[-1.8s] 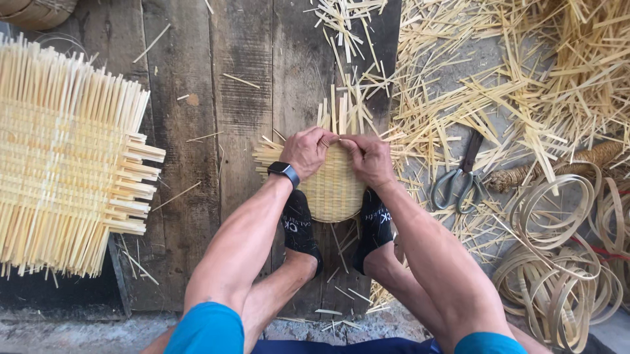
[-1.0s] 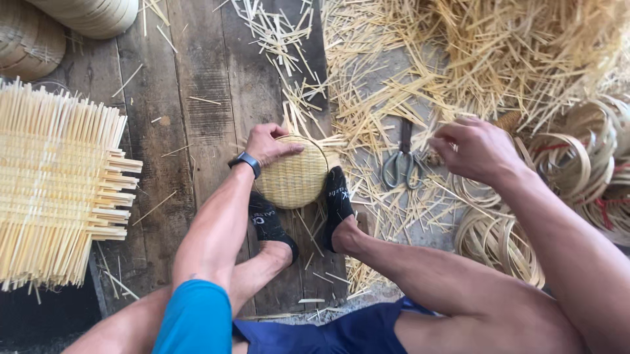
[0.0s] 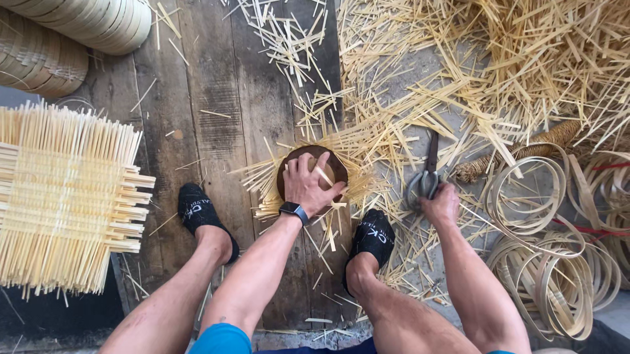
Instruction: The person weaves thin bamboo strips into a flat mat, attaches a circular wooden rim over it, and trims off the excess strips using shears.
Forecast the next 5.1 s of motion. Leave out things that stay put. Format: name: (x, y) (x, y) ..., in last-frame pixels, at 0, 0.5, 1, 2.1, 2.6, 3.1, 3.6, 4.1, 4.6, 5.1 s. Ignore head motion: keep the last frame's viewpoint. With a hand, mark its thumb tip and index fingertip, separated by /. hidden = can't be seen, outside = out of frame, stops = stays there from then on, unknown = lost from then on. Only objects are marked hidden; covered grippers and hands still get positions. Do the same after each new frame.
round woven bamboo tray: (311, 178) (308, 185) (309, 180) (326, 179) (328, 177) (333, 181) (329, 177) (325, 181) (322, 179) (320, 180)
round wooden mold: (311, 177) (308, 184) (310, 179) (327, 179) (329, 178) (334, 181) (329, 177) (325, 181) (322, 179) (320, 179)
metal shears: (429, 174) (425, 182) (381, 197) (377, 172) (377, 169) (381, 165) (381, 173) stops
left hand: (342, 188)/(326, 154) (328, 207)/(337, 177) (327, 200)/(315, 167) (346, 202)/(327, 161) (345, 202)/(337, 160) (330, 211)/(346, 169) (346, 192)/(332, 159) (332, 203)/(334, 159) (334, 200)/(322, 154) (343, 197)/(330, 164)
right hand: (417, 201)/(441, 189) (401, 198)/(408, 202) (368, 212)/(381, 222) (379, 188)/(401, 173) (384, 183)/(405, 169) (386, 177)/(404, 161) (383, 181)/(397, 158) (395, 175)/(405, 168) stops

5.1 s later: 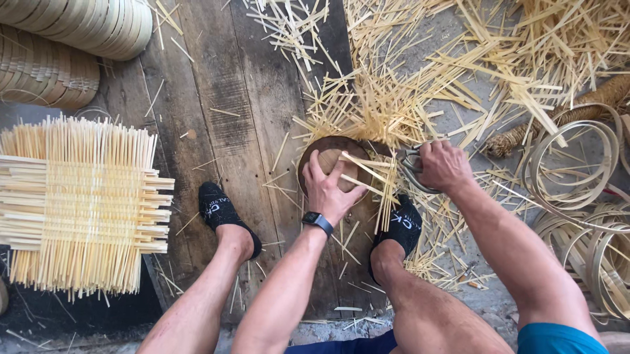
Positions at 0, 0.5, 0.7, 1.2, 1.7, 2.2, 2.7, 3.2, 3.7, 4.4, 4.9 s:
round woven bamboo tray: (335, 172) (334, 171) (335, 173) (331, 175) (331, 179) (332, 181) (321, 180) (319, 188) (333, 197) (334, 194) (331, 188)
round wooden mold: (335, 171) (334, 170) (335, 172) (332, 175) (332, 179) (332, 181) (322, 179) (318, 187) (334, 198) (336, 195) (331, 187)
metal shears: (405, 157) (399, 157) (391, 157) (397, 162) (394, 161) (406, 153) (428, 194) (447, 139) (428, 161) stops
left hand: (360, 188)/(345, 156) (361, 187)/(327, 145) (356, 193)/(336, 145) (343, 202)/(348, 156) (341, 206)/(354, 169) (334, 214)/(352, 174) (347, 195)/(325, 154) (321, 179)/(299, 153) (332, 163)/(326, 159) (304, 188)/(301, 183) (313, 212)/(311, 207)
right hand: (413, 163)/(430, 152) (408, 162)/(424, 150) (394, 165)/(414, 147) (407, 169)/(416, 162) (408, 169)/(416, 164) (406, 155)/(420, 159) (424, 209)/(441, 204) (448, 157)/(463, 158) (361, 184)/(364, 182) (368, 193)/(367, 196) (362, 200)/(359, 204)

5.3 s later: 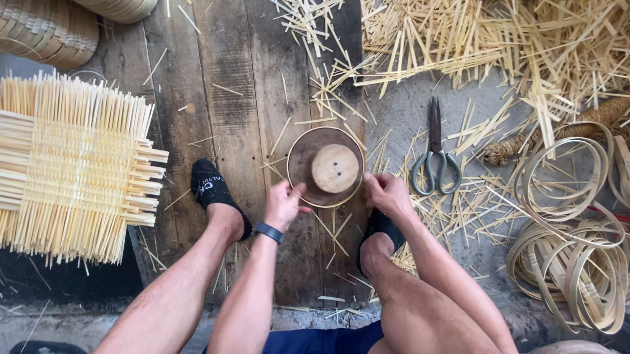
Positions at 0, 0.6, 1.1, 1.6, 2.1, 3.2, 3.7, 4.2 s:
round woven bamboo tray: (325, 167) (315, 164) (297, 164) outside outside outside outside outside
round wooden mold: (331, 168) (343, 178) (396, 171) (351, 173) (313, 165) stops
bunch of pale bamboo scraps: (310, 20) (310, 20) (310, 20) (310, 20) (310, 20) (310, 20) (310, 20) outside
left hand: (304, 182)/(304, 181) (289, 158)/(292, 150) (268, 162)/(272, 165) (326, 166)/(331, 168) (181, 167)/(181, 144) outside outside (381, 28)/outside
right hand: (361, 177)/(366, 177) (354, 182)/(352, 170) (419, 178)/(395, 172) (384, 174)/(362, 176) (343, 177)/(336, 180) unknown

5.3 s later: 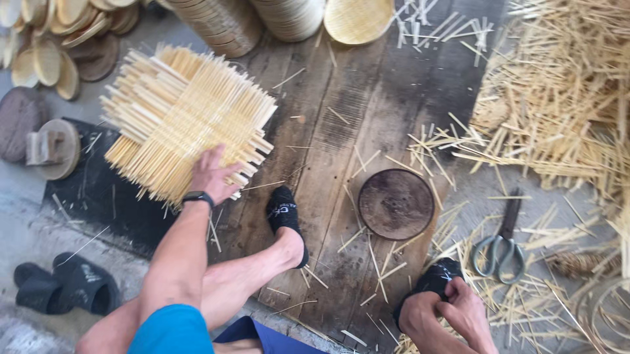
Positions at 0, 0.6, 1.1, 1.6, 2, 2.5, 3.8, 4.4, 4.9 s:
flat woven bamboo mat: (200, 128) (197, 106) (415, 194) (406, 189) (404, 188) (407, 186) (412, 178) (416, 198) (416, 198)
thin bamboo hoop: hidden hidden hidden hidden hidden hidden hidden outside (576, 257)
left hand: (236, 188)/(239, 166) (197, 112)/(190, 118) (363, 236)/(379, 227) (377, 209)/(368, 183) (377, 210)/(369, 184) (380, 209)/(372, 185) (384, 227)/(403, 200) (386, 222)/(405, 194) (478, 206)/(496, 208)
right hand: (442, 305)/(451, 297) (438, 299)/(446, 291) (464, 241)/(458, 235) (464, 233)/(493, 226) (412, 224)/(439, 205) (414, 224)/(441, 205) (493, 227)/(511, 220) outside outside

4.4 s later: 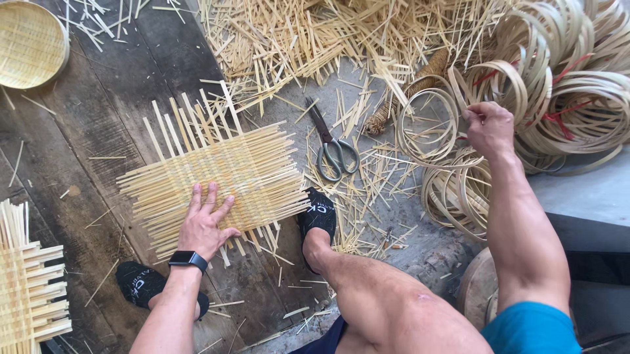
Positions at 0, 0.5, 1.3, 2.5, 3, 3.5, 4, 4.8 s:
thin bamboo hoop: (461, 98) (332, 177) (293, 312) (245, 251) (240, 250) (250, 258) (243, 278) (255, 260)
left hand: (240, 235)/(233, 198) (250, 193)/(271, 175) (211, 225)/(246, 269) (126, 260)/(205, 237) (163, 241)/(189, 246) (174, 241)/(185, 267) (192, 268)/(212, 281) (184, 230)/(197, 252)
right hand: (471, 112)/(471, 111) (405, 187)/(392, 182) (259, 266)/(238, 265) (267, 205)/(265, 197) (280, 190)/(269, 208) (275, 193)/(297, 217) (272, 235)/(285, 245) (270, 193)/(298, 216)

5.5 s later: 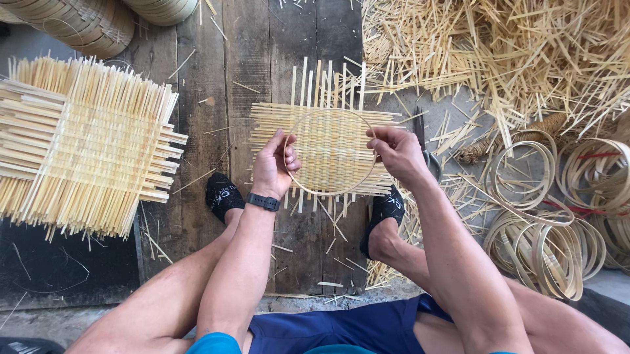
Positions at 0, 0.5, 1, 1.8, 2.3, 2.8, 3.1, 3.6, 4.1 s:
flat woven bamboo mat: (324, 148) (324, 148) (324, 148) (324, 148) (324, 148) (324, 148) (324, 148) (324, 148) (316, 133)
thin bamboo hoop: (330, 152) (335, 170) (341, 171) (322, 140) (321, 145) (321, 148) (322, 148) (319, 150) (321, 144)
left hand: (278, 132)/(291, 140) (290, 136)/(300, 145) (294, 140)/(295, 159) (285, 138)/(284, 135) (287, 147)/(285, 140) (287, 151)/(283, 145) (288, 150)/(283, 145) (287, 145)/(281, 146) (314, 118)/(316, 112)
right hand: (373, 140)/(368, 133) (368, 127)/(360, 142) (368, 125)/(378, 147) (358, 137)/(364, 135) (354, 141)/(358, 135) (354, 139)/(358, 135) (356, 140)/(359, 137) (353, 144)/(357, 140) (309, 182)/(305, 135)

